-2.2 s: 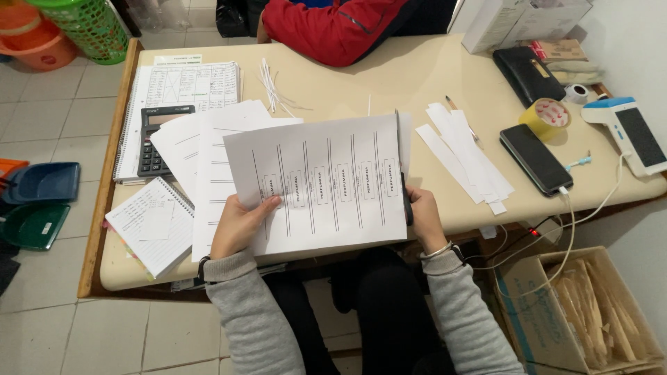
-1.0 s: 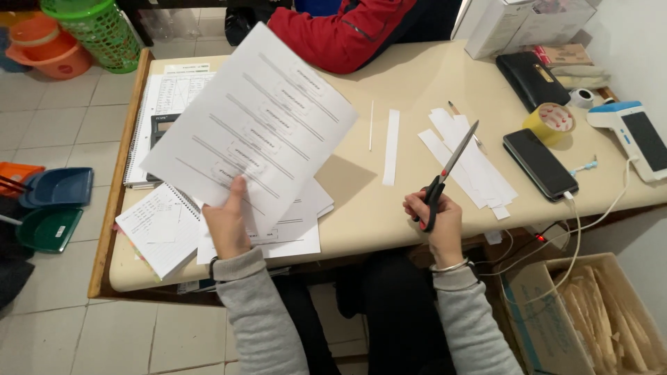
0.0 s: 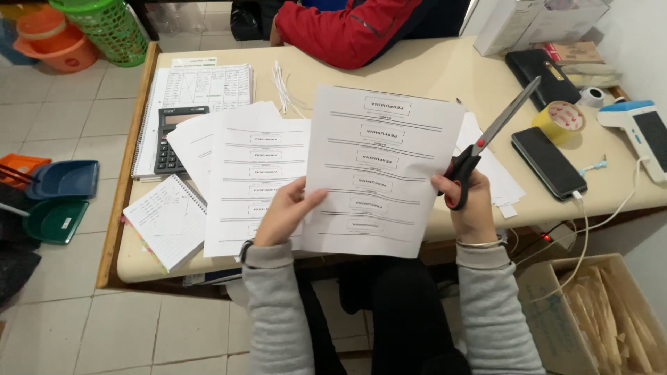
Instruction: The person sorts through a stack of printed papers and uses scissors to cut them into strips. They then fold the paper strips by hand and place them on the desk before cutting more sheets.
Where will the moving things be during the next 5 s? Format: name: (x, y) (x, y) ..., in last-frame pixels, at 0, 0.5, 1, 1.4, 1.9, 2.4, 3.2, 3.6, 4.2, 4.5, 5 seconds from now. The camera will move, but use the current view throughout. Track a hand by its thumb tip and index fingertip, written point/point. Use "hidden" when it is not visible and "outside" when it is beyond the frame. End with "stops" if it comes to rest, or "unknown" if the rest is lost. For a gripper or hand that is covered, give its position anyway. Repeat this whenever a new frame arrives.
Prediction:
printed label sheet: (377, 170) (287, 120) (284, 123) (295, 124) (297, 124) (298, 126) (308, 126) (320, 132) (325, 133) (326, 133) (340, 141)
black and red scissors: (474, 152) (421, 215) (399, 238) (395, 228) (394, 228) (394, 229) (395, 224) (399, 218) (400, 215) (399, 214) (404, 202)
left hand: (324, 193)/(327, 177) (258, 168)/(263, 165) (254, 171)/(261, 166) (263, 170)/(267, 166) (264, 170)/(269, 166) (265, 171)/(268, 165) (272, 170)/(276, 166) (280, 172)/(284, 169) (283, 173)/(287, 168) (283, 172)/(287, 167) (292, 176)/(297, 172)
right hand: (435, 179)/(439, 169) (408, 242)/(411, 238) (390, 275)/(390, 255) (384, 263)/(388, 248) (382, 259)/(388, 252) (381, 255)/(388, 256) (381, 252)/(387, 250) (383, 243)/(388, 235) (383, 236)/(388, 234) (381, 234)/(388, 236) (383, 228)/(388, 228)

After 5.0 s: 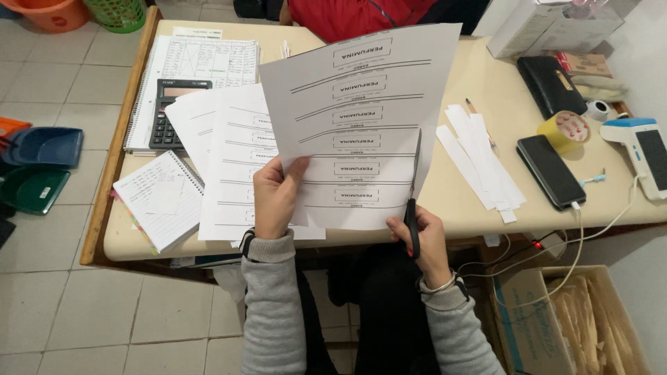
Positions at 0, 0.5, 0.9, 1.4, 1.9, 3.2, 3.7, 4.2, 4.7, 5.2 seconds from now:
printed label sheet: (356, 127) (359, 128) (369, 140) (371, 140) (374, 146) (369, 168) (370, 173) (368, 172) (373, 186) (370, 182)
black and red scissors: (413, 196) (412, 195) (419, 187) (422, 185) (427, 183) (428, 187) (428, 186) stops
left hand: (304, 159)/(309, 155) (306, 159)/(310, 154) (315, 163)/(319, 161) (319, 165)/(323, 161) (321, 170)/(326, 163) (325, 177)/(329, 172) (326, 181)/(329, 174) (326, 181)/(328, 175) (329, 188)/(332, 182) (329, 185)/(331, 181)
right hand: (390, 220)/(394, 220) (388, 216)/(392, 221) (396, 210)/(399, 210) (397, 205)/(399, 206) (404, 203)/(403, 201) (406, 210)/(406, 195) (405, 208)/(408, 193) (407, 206)/(407, 194) (411, 202)/(412, 191) (409, 197)/(411, 185)

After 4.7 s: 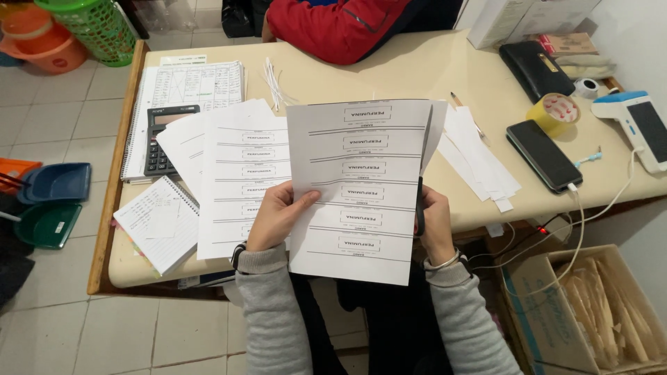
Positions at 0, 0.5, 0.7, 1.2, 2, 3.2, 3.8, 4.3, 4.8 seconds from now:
printed label sheet: (360, 189) (357, 185) (356, 186) (354, 170) (344, 162) (354, 154) (303, 110) (344, 126) (347, 134)
black and red scissors: (421, 179) (419, 178) (418, 176) (414, 161) (478, 143) (482, 166) (441, 190) (420, 218) (423, 216)
left hand: (316, 195)/(320, 189) (316, 193)/(319, 188) (317, 193)/(319, 189) (313, 185)/(312, 171) (297, 174)/(301, 171) (282, 178)/(284, 169) (263, 171)/(266, 171) (281, 174)/(284, 173) (281, 176)/(284, 171)
right hand: (402, 200)/(402, 189) (400, 196)/(401, 184) (400, 195)/(399, 184) (401, 181)/(396, 171) (444, 143)/(440, 152) (436, 174)/(446, 168) (424, 211)/(428, 199) (404, 249)/(408, 233) (404, 247)/(406, 231)

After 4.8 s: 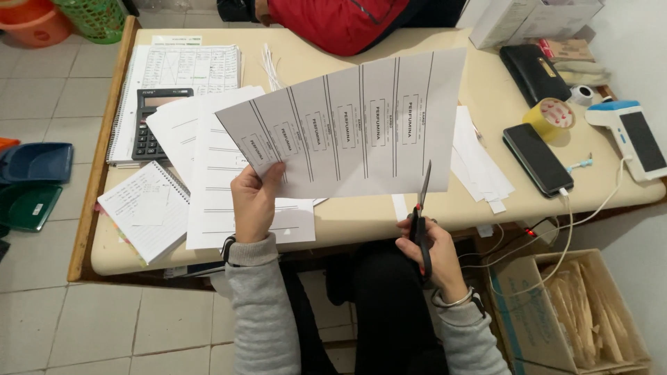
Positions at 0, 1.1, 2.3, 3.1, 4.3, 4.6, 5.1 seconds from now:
printed label sheet: (349, 126) (349, 126) (357, 139) (355, 140) (362, 161) stops
left hand: (280, 166)/(283, 161) (280, 166)/(283, 163) (288, 171)/(291, 168) (287, 171)/(290, 166) (296, 179)/(300, 175) stops
right hand: (399, 242)/(402, 226) (401, 232)/(406, 233) (403, 229)/(406, 227) (401, 224)/(405, 228) (405, 222)/(407, 214) stops

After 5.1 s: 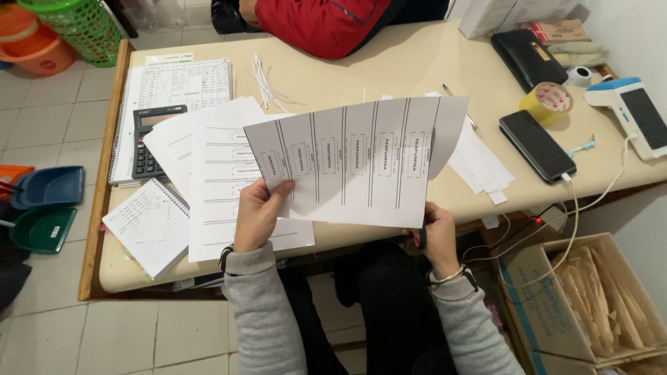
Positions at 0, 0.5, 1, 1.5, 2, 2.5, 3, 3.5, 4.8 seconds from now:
printed label sheet: (352, 161) (358, 171) (358, 171) (351, 168) (337, 157) (268, 103) (367, 115) (303, 89) (319, 97)
black and red scissors: (423, 214) (435, 195) (435, 196) (426, 191) (414, 177) (458, 173) (421, 157) (418, 176) (386, 198)
left hand: (289, 184)/(294, 179) (296, 190)/(301, 185) (297, 190)/(300, 186) (295, 189)/(299, 187) (288, 184)/(292, 182) (255, 167)/(257, 170) (316, 183)/(317, 168) (277, 163)/(284, 161) (285, 163)/(292, 161)
right hand: (407, 216)/(406, 208) (412, 209)/(412, 194) (415, 206)/(413, 196) (408, 201)/(405, 191) (403, 195)/(398, 194) (425, 185)/(425, 190) (389, 170)/(394, 174) (404, 203)/(406, 194) (371, 230)/(375, 217)

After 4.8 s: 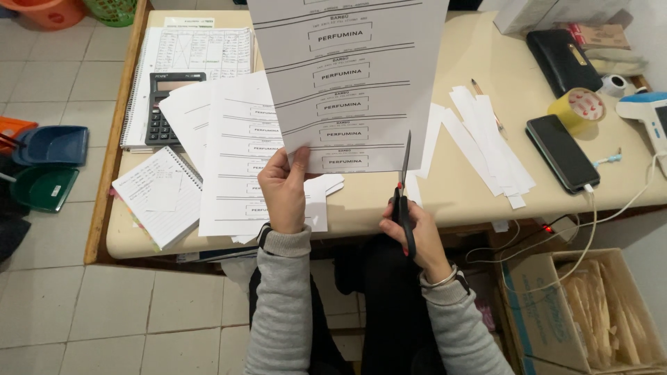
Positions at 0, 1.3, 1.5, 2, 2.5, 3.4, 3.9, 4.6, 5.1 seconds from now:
printed label sheet: (346, 81) (370, 83) (369, 82) (370, 83) (394, 93) (394, 94) (402, 113) (400, 133) (377, 148)
black and red scissors: (401, 194) (413, 183) (412, 182) (413, 181) (428, 175) (429, 172) (439, 168) (456, 137) (427, 191)
left hand: (303, 148)/(311, 146) (318, 153)/(325, 151) (318, 153)/(325, 151) (318, 154)/(325, 150) (331, 160)/(336, 155) (331, 160)/(336, 154) (341, 172)/(348, 163) (340, 194)/(346, 189) (336, 165)/(339, 155)
right hand: (383, 224)/(387, 212) (389, 205)/(396, 206) (389, 202)/(396, 205) (390, 197)/(397, 205) (401, 189)/(405, 193) (401, 188)/(405, 193) (412, 189)/(413, 188) (419, 203)/(422, 185) (405, 215)/(407, 201)

